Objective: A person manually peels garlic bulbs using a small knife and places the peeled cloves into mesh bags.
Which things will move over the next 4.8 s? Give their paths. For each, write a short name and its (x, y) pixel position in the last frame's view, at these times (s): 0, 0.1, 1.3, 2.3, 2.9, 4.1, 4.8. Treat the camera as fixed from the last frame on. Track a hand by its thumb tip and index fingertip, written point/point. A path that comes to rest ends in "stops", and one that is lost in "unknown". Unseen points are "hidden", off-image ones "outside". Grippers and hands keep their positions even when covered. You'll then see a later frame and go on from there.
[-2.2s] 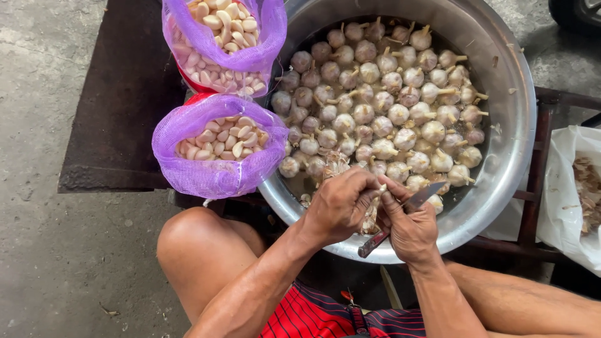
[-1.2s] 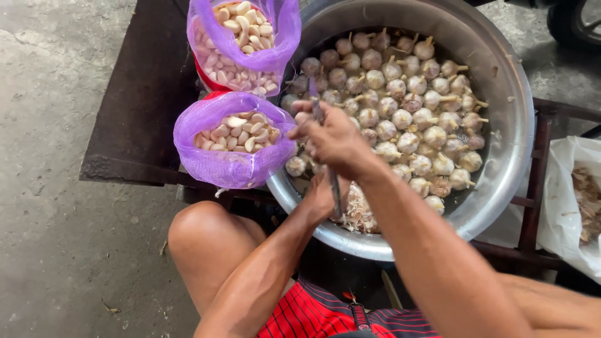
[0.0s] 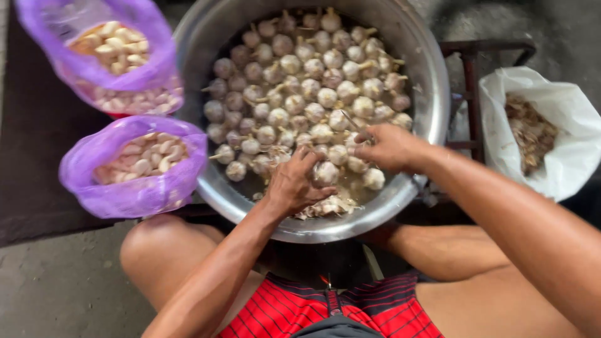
small knife with dark handle: (364, 137) (352, 161) hidden (313, 182) (311, 176) (328, 171) (298, 168)
garlic bulb: (326, 173) (311, 161) (285, 193) (267, 148) (288, 159) (286, 155) (280, 157)
left hand: (334, 191)/(325, 159) (325, 182)/(309, 148) (281, 197)/(284, 184) (261, 147)/(257, 138) (283, 155)/(282, 150) (286, 155)/(292, 152) (276, 156)/(283, 158)
right hand: (354, 149)/(357, 141) (320, 157)/(320, 144) (289, 200)/(285, 184) (290, 177)/(292, 159) (292, 159)/(292, 154) (305, 156)/(305, 149) (298, 168)/(293, 148)

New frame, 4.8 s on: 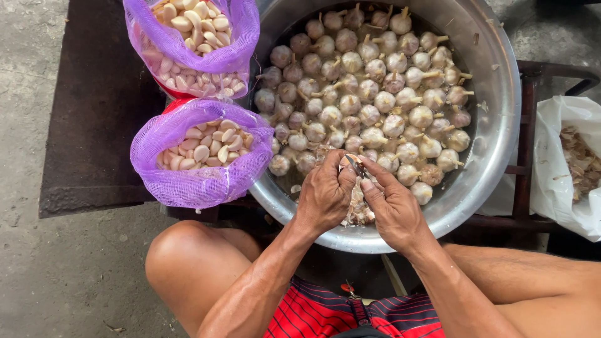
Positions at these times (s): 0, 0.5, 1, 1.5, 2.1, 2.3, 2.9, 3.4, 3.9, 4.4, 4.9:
small knife with dark handle: (364, 178) (364, 183) (362, 185) (386, 200) (396, 198) (402, 194) (403, 174) (404, 199) (401, 193) (397, 193) (397, 198)
garlic bulb: (348, 164) (351, 170) (349, 178) (358, 167) (365, 170) (361, 172) hidden hidden hidden hidden hidden
plump garlic clove: hidden hidden hidden hidden hidden hidden (380, 169) (369, 180) (373, 183) (370, 177) (370, 182)
left hand: (350, 165)/(352, 166) (350, 171)/(354, 170) (350, 179)/(352, 166) (354, 171)/(364, 159) (373, 175)/(378, 156) (367, 183)/(365, 152) (371, 167)/(378, 168) (364, 174)/(366, 176) (372, 174)/(371, 175) (354, 156)/(358, 155) (365, 173)/(364, 173)
right hand: (366, 179)/(359, 156) (368, 181)/(362, 172) (353, 180)/(353, 179) (380, 170)/(372, 167) (374, 178)/(371, 163) (371, 180)/(374, 168) (372, 172)/(367, 161) (375, 181)/(369, 172) (379, 182)/(376, 175) (375, 171)/(370, 166) (376, 178)/(371, 172)

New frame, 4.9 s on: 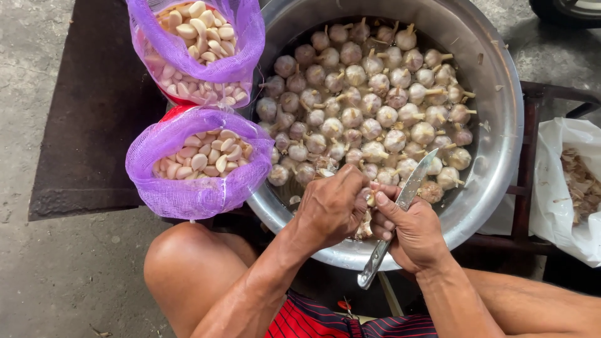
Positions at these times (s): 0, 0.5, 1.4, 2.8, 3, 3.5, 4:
small knife with dark handle: (397, 216) (400, 212) (408, 213) (432, 215) (424, 213) (425, 208) (309, 137)
plump garlic clove: (371, 198) (373, 191) (374, 193) (399, 190) (390, 188) (394, 181) (229, 121)
left hand: (367, 189)/(365, 189) (356, 171)/(356, 175) (365, 189)/(364, 193) (355, 179)/(359, 166) (386, 205)/(384, 182) (344, 180)/(342, 184) (323, 185)/(324, 180)
right hand: (377, 194)/(372, 188) (383, 192)/(378, 184) (374, 194)/(376, 192) (401, 195)/(401, 184) (394, 198)/(399, 184) (398, 185)/(399, 179) (284, 131)/(284, 112)

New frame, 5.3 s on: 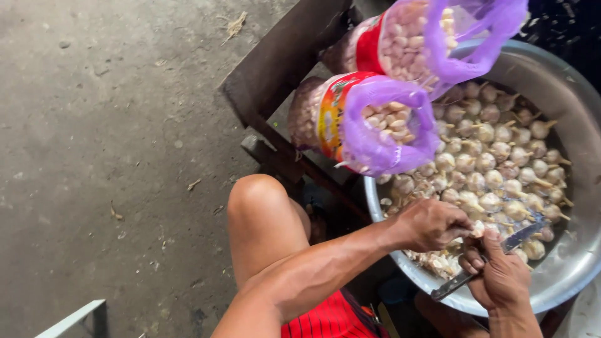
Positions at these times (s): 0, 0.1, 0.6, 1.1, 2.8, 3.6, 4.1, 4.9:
small knife with dark handle: (490, 257) (485, 256) (493, 278) (491, 289) hidden hidden hidden (484, 210)
plump garlic clove: hidden hidden hidden hidden (291, 81) (272, 65) (258, 53) hidden
unpeeled garlic piece: (477, 229) (473, 229) (480, 253) (475, 261) hidden hidden hidden (474, 194)
left hand: (469, 232)/(472, 229) (462, 229)/(462, 229) (472, 241)/(468, 233) (472, 269)/(476, 255) unknown
right hand: (487, 228)/(480, 237) (488, 229)/(474, 238) (479, 255)/(489, 251) (481, 268)/(479, 258) unknown

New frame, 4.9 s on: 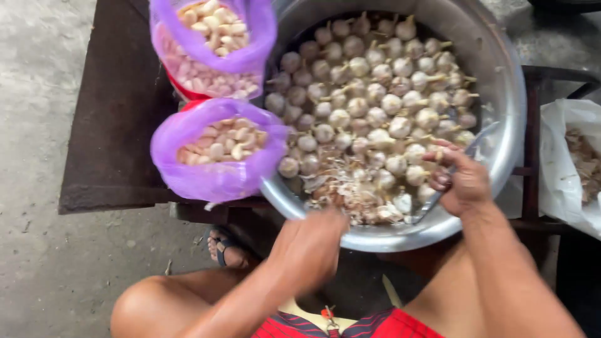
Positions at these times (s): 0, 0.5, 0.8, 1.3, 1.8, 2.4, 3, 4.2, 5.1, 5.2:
small knife with dark handle: (454, 171) (491, 218) (497, 218) (475, 217) (462, 233) (456, 282) (474, 251) (525, 175) (493, 169) (492, 170)
unpeeled garlic piece: (438, 155) (484, 193) (483, 194) (462, 192) (466, 217) (448, 271) (457, 244) (488, 159) (461, 151) (460, 151)
left hand: (329, 240)/(336, 238) (395, 175)/(403, 162) (400, 200)/(412, 185) (290, 145)/(294, 139) (516, 244)/(503, 223) (467, 298)/(460, 291) (473, 273)/(473, 252) (490, 164)/(490, 155) (456, 145)/(454, 144) (459, 144)/(455, 144)
right hand: (439, 153)/(437, 143) (495, 192)/(491, 182) (488, 193)/(493, 183) (461, 191)/(463, 183) (454, 209)/(446, 205) (445, 258)/(446, 239) (453, 234)/(451, 215) (491, 163)/(486, 162) (460, 158)/(461, 156) (459, 159)/(457, 155)

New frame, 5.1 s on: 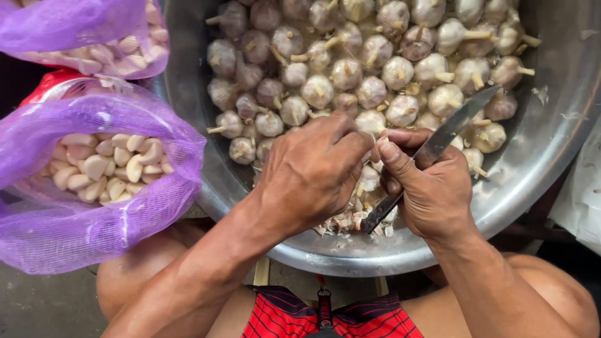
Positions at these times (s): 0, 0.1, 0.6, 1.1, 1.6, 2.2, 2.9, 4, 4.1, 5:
small knife with dark handle: (425, 157) (423, 159) (384, 190) (413, 299) outside (447, 311) (355, 228) (372, 272) (369, 275) (389, 289)
unpeeled garlic piece: (379, 145) (376, 147) (351, 178) (376, 291) (396, 314) (412, 278) hidden hidden hidden hidden
small garlic clove: hidden hidden hidden hidden hidden hidden (307, 234) (339, 266) (338, 269) (366, 287)
left hand: (363, 148)/(362, 145) (364, 151)/(360, 150) (347, 182)/(343, 181) (380, 328)/(374, 318) outside (343, 255)/(331, 242) (323, 240)/(317, 218) (320, 287)/(324, 282) (321, 281)/(321, 278) (371, 316)/(359, 313)
right hand: (384, 146)/(390, 140) (383, 149)/(384, 140) (354, 178)/(353, 173) (377, 278)/(374, 254) (396, 326)/(397, 296) (412, 287)/(415, 267) (304, 216)/(308, 199) (344, 255)/(344, 241) (342, 259)/(342, 245) (369, 272)/(366, 255)

